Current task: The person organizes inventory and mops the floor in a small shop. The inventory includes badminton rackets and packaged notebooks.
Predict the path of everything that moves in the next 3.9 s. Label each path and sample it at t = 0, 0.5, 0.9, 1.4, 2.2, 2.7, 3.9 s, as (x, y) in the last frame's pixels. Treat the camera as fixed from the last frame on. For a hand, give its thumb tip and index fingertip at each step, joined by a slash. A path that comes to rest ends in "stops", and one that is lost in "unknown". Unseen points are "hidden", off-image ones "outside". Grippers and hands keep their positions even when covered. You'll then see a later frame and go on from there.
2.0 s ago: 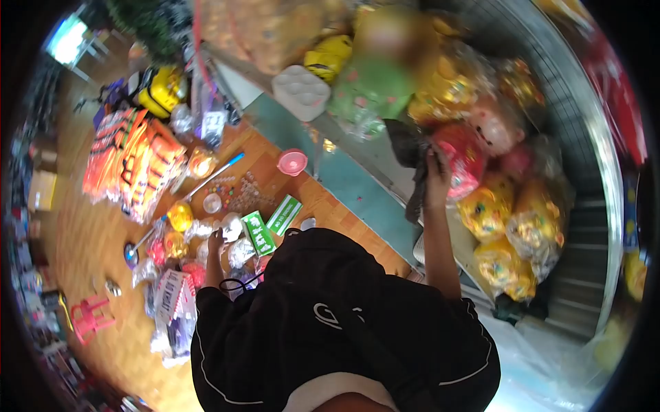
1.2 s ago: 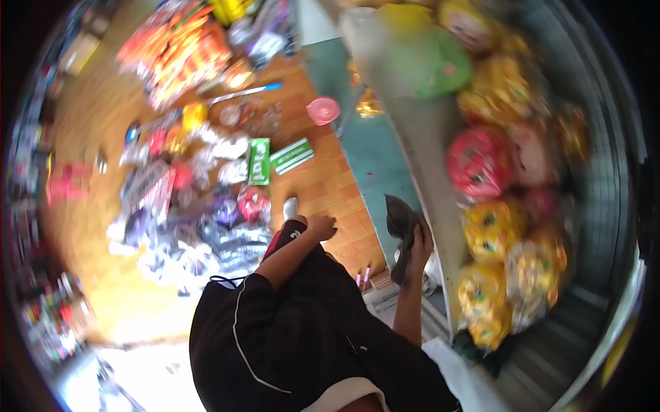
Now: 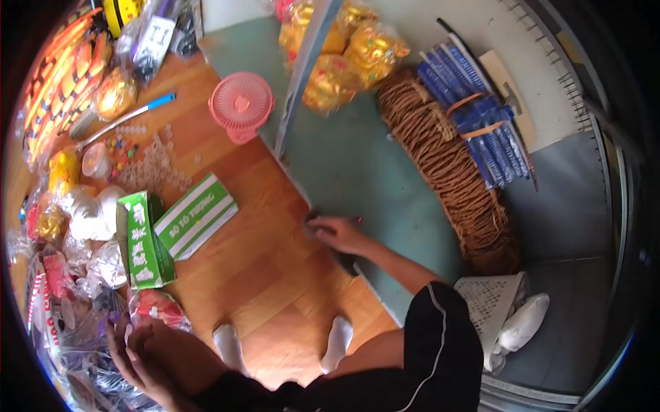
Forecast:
dark gray cloth: (328, 245) (309, 256) stops
wooden broom head: (507, 98) (507, 90) (511, 92) (511, 92) (510, 93) (507, 93) (495, 108)
red and black badminton racket: (502, 111) (502, 111) (510, 118) (511, 112) stops
left hand: (124, 349)/(109, 320) (150, 377)/(131, 354) (221, 369)/(208, 345) (248, 330)/(244, 309) (256, 311)/(246, 288) (192, 325)/(179, 305) (226, 375)/(212, 348)
right hand: (320, 230)/(314, 220) (523, 128)/(531, 119) (517, 155)/(521, 145) (530, 134)/(532, 134) (525, 95)/(535, 104) (520, 98)/(525, 92) (538, 127)/(544, 101)

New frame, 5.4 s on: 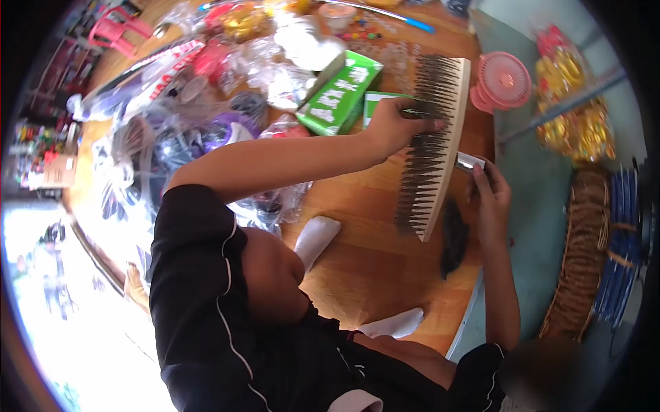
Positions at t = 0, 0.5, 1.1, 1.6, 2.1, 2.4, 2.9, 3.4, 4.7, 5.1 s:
wooden broom head: (438, 144) (330, 103) (233, 96) (234, 106) (239, 107) (240, 105) (249, 106) (246, 107) (253, 102) (253, 102)
left hand: (439, 126)/(432, 116) (317, 82)/(317, 83) (212, 81)/(213, 86) (215, 93)/(213, 99) (224, 95)/(223, 102) (213, 97)/(215, 103) (245, 96)/(241, 112) (241, 108)/(239, 115) (294, 117)/(302, 92) (342, 134)/(357, 109)
right hand: (477, 166)/(473, 160) (368, 92)/(369, 90) (243, 76)/(246, 67) (233, 91)/(247, 77) (249, 124)/(249, 102) (260, 137)/(256, 113) (353, 218)/(346, 198) (421, 293)/(420, 274) (487, 298)/(495, 278) (546, 324)/(558, 313)

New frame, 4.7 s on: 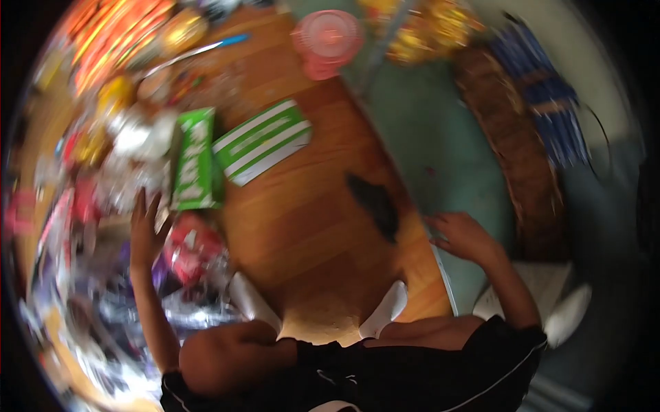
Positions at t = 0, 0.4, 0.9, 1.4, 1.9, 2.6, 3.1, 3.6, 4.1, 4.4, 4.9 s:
dark gray cloth: (375, 205) (375, 205) (375, 205) (375, 205) (375, 205) (362, 190) (369, 174) (258, 156) (267, 125) (314, 123) (275, 135)
red and black badminton racket: (580, 103) (580, 103) (580, 108) (598, 132) (553, 224) (292, 147) (298, 175) (271, 177) (275, 169) (274, 171) (278, 178)
left hand: (167, 218)/(158, 192) (208, 206)/(205, 175) (218, 238)/(209, 211) (238, 226)/(233, 194) (351, 181)/(373, 127) (240, 203)/(233, 212) (251, 214)/(242, 223) (236, 219)/(230, 232) (239, 214)/(233, 227) (234, 218)/(227, 230) (230, 225)/(222, 232)
right hand: (436, 243)/(431, 220) (514, 215)/(519, 198) (596, 155)/(606, 147) (600, 196)/(605, 174) (572, 293)/(578, 282) (363, 226)/(363, 201) (366, 192)/(365, 172) (262, 162)/(255, 149) (278, 128)/(274, 119) (322, 105)/(318, 104) (271, 158)/(271, 149)

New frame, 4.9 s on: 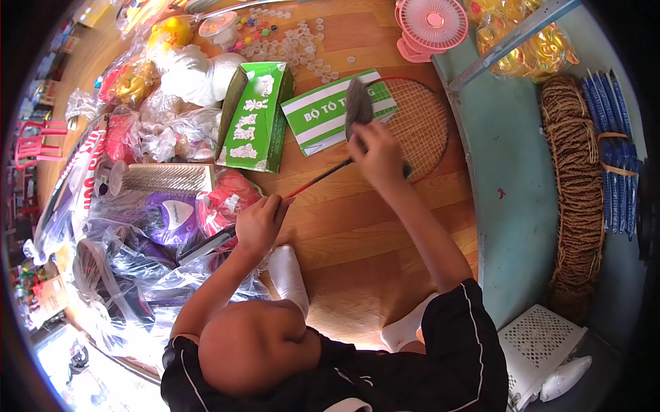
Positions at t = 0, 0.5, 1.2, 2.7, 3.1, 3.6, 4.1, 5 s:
dark gray cloth: (360, 111) (446, 88) (442, 116) (393, 196) stops
red and black badminton racket: (352, 160) (365, 159) (354, 142) (333, 140) (317, 140) (305, 136) (318, 144) (299, 161)
left hand: (287, 203)/(275, 208) (296, 201)/(284, 207) (286, 187)/(276, 194) (268, 191)/(261, 196) (259, 193)/(254, 199) (257, 192)/(254, 202) (265, 197)/(259, 205) (339, 99)/(291, 58)
right hand: (354, 137)/(355, 127) (436, 93)/(441, 83) (441, 100)/(451, 87) (406, 125)/(419, 114) (396, 120)/(412, 108) (409, 112)/(384, 100) (421, 128)/(393, 111) (382, 129)/(391, 116)

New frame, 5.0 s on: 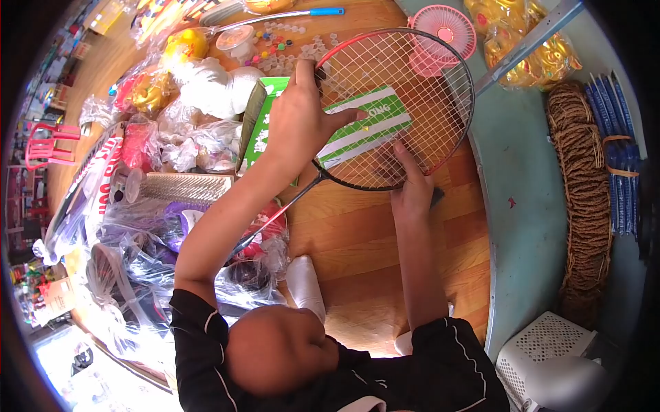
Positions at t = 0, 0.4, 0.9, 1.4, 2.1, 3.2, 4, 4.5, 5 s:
dark gray cloth: (434, 197) (434, 197) (409, 204) (455, 156) (381, 110) (377, 178) (298, 175) (320, 228) (314, 255)
red and black badminton racket: (324, 174) (332, 165) (361, 131) (412, 151) (376, 163) (300, 68) (294, 147) (220, 123) (197, 131)
left hand: (362, 116)/(316, 76) (353, 125)/(311, 77) (290, 199)/(292, 185) (313, 210)/(329, 205) (314, 223)/(325, 224) (282, 161)/(298, 156) (289, 109)/(293, 102) (191, 100)/(209, 93) (170, 115)/(186, 101)
right hand: (401, 144)/(408, 131) (408, 139)/(408, 132) (404, 196)/(417, 170) (461, 154)/(470, 138) (377, 120)/(372, 101) (386, 161)/(381, 163) (288, 146)/(287, 146) (316, 235)/(319, 229) (322, 231)/(311, 241)

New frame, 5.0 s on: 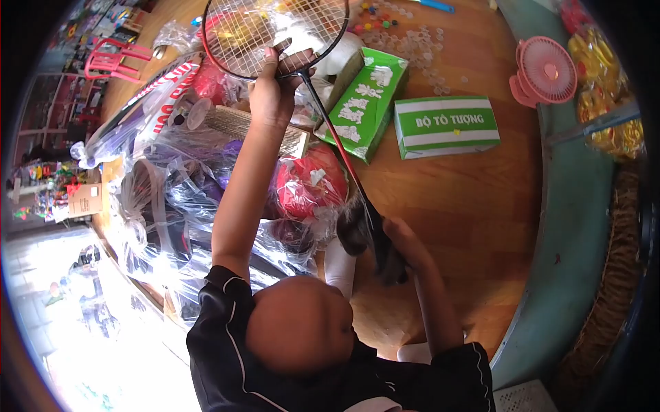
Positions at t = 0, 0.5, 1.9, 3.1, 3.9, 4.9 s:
dark gray cloth: (369, 239) (374, 232) (457, 273) (502, 321) (502, 321) hidden
red and black badminton racket: (304, 72) (241, 91) hidden (252, 97) stops
left hand: (266, 50)/(287, 43) (216, 81)/(229, 71) (232, 84)/(221, 87) (429, 158)/(458, 136) (471, 160)/(496, 146) unknown
right hand: (387, 218)/(369, 224) (379, 218)/(373, 221) (466, 263)/(465, 263) unknown

